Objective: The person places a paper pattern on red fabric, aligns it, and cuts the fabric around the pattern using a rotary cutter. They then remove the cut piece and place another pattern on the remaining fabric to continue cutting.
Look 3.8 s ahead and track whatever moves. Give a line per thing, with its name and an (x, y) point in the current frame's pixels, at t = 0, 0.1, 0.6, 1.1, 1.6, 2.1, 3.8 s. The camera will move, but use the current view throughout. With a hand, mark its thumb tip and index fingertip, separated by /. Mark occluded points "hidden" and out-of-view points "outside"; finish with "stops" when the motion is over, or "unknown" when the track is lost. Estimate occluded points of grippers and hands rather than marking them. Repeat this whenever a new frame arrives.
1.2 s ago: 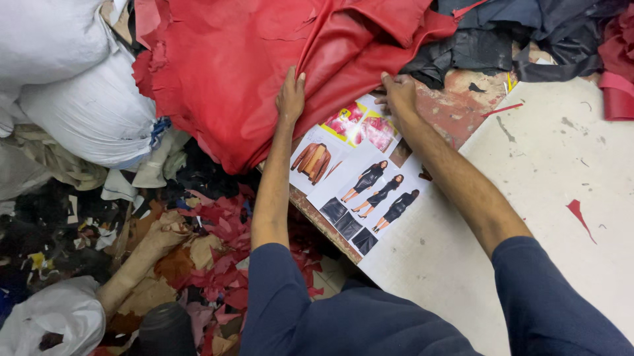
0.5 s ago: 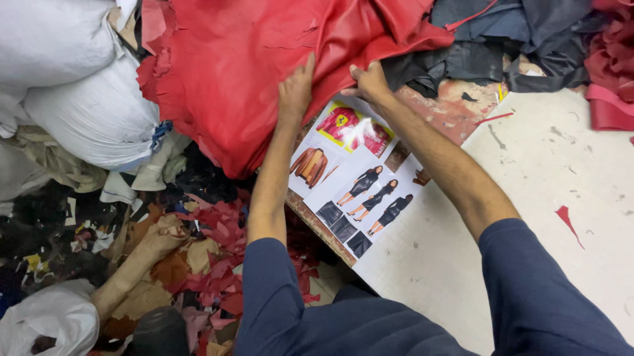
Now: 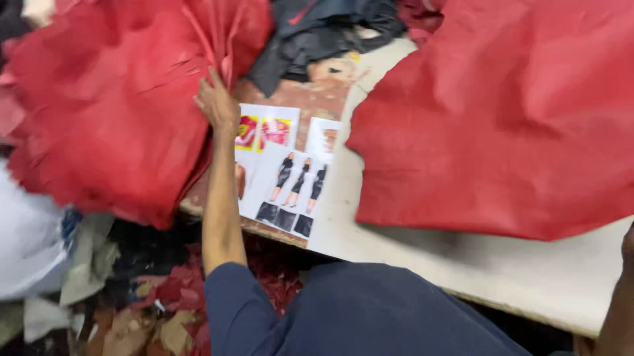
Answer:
red leather hide: (501, 137) (538, 148) (566, 225) outside (547, 272) (537, 258) outside
left hand: (233, 95)/(209, 60) (254, 87)/(238, 56) (431, 229)/(450, 215) (386, 287)/(393, 288) (438, 217)/(452, 192) (432, 269)/(439, 255) (506, 37)/outside

